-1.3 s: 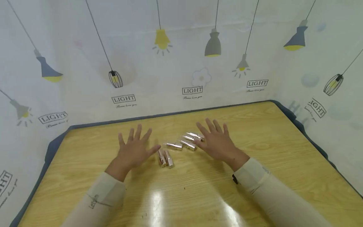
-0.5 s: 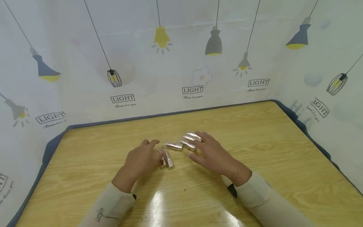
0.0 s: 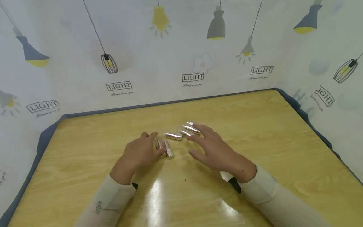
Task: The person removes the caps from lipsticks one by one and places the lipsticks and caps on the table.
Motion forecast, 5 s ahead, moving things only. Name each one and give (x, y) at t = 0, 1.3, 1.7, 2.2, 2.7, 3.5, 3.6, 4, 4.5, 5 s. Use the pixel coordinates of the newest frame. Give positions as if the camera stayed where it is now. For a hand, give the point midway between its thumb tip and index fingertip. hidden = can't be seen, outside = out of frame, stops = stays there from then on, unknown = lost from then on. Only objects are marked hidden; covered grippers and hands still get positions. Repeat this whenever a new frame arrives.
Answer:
rose-gold lipstick: (162, 150) (161, 151) (162, 151) (171, 152) (177, 150) (180, 155) (180, 156) (180, 156) (182, 154) (179, 157)
clear lipstick cap: (159, 144) (159, 146) (162, 145) (169, 145) (176, 143) (179, 152) (180, 153) (179, 154) (178, 154) (175, 155)
left hand: (163, 140) (164, 143) (166, 145) (173, 145) (180, 145) (184, 152) (184, 154) (184, 155) (183, 155) (182, 158)
right hand: (188, 143) (182, 154) (182, 155) (182, 154) (177, 157) (180, 160) stops

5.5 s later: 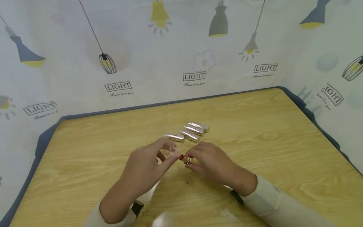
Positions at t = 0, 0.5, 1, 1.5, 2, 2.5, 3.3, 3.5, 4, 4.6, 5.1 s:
rose-gold lipstick: (186, 160) (187, 158) (189, 158) (191, 158) (195, 155) (197, 153) (194, 155) (193, 156) (190, 154) stops
clear lipstick cap: (172, 153) (174, 155) (174, 155) (176, 156) (174, 154) (175, 157) (177, 159) (177, 158) (177, 156) (177, 158) (178, 159)
left hand: (180, 151) (177, 153) (178, 154) (178, 154) (178, 152) (178, 156) (179, 158) (178, 157) (179, 155) (179, 152) (165, 144)
right hand: (186, 160) (186, 159) (188, 160) (191, 161) (194, 158) (196, 157) (194, 159) (192, 158) (189, 157) (191, 155) (196, 148)

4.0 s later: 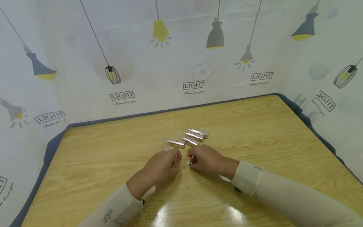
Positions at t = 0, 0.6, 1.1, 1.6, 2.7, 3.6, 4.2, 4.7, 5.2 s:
rose-gold lipstick: (171, 159) (171, 159) (171, 159) (170, 157) (161, 154) (187, 160) (184, 164) (185, 165) (188, 168)
clear lipstick cap: (167, 149) (167, 149) (167, 149) (165, 152) (154, 155) (179, 162) (177, 167) (177, 167) (181, 170)
left hand: (180, 160) (180, 157) (166, 149) (167, 150) (159, 155) (182, 161) (184, 166) (183, 167) (187, 170)
right hand: (190, 161) (191, 160) (196, 153) (195, 152) (193, 150) (189, 160) (189, 164) (189, 165) (191, 169)

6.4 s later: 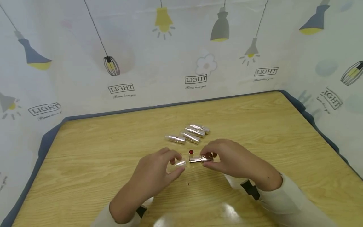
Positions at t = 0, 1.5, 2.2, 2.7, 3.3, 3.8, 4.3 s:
rose-gold lipstick: (201, 159) (202, 159) (197, 165) (194, 166) stops
right hand: (201, 161) (201, 161) (196, 168) (193, 167) (195, 168) (203, 151) (202, 130)

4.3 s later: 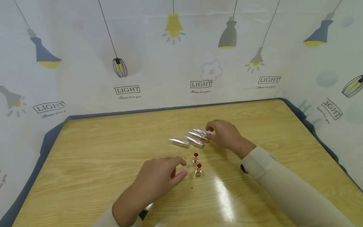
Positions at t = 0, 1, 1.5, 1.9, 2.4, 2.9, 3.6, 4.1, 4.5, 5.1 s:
rose-gold lipstick: (204, 132) (206, 132) (206, 132) (212, 132) (204, 142) (196, 160) (200, 169) (200, 170) (201, 170) (208, 162)
clear lipstick cap: (197, 130) (198, 130) (197, 130) (202, 129) (194, 140) (185, 161) (190, 170) (188, 172) (187, 171) (186, 165)
left hand: (187, 167) (188, 167) (187, 167) (188, 166) (186, 162) (188, 153) (195, 169) (197, 170) (197, 170) (189, 164)
right hand: (206, 134) (206, 133) (207, 134) (210, 136) (206, 145) (201, 161) (203, 167) (202, 169) (202, 169) (209, 162)

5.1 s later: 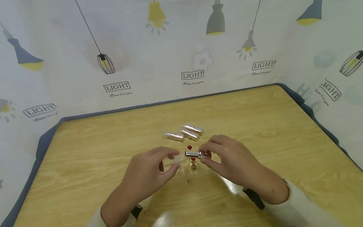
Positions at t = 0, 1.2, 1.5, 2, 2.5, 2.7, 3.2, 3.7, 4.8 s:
rose-gold lipstick: (199, 154) (199, 152) (199, 151) (199, 151) (200, 150) (199, 150) (197, 154) (196, 172) (196, 173)
clear lipstick cap: (176, 160) (179, 176) stops
left hand: (180, 158) (181, 174) (180, 173) (180, 173) (178, 172) (176, 168) (183, 142) (180, 144) (179, 147)
right hand: (200, 155) (200, 153) (200, 152) (200, 152) (200, 151) (199, 151) (199, 155) (195, 172) (196, 172)

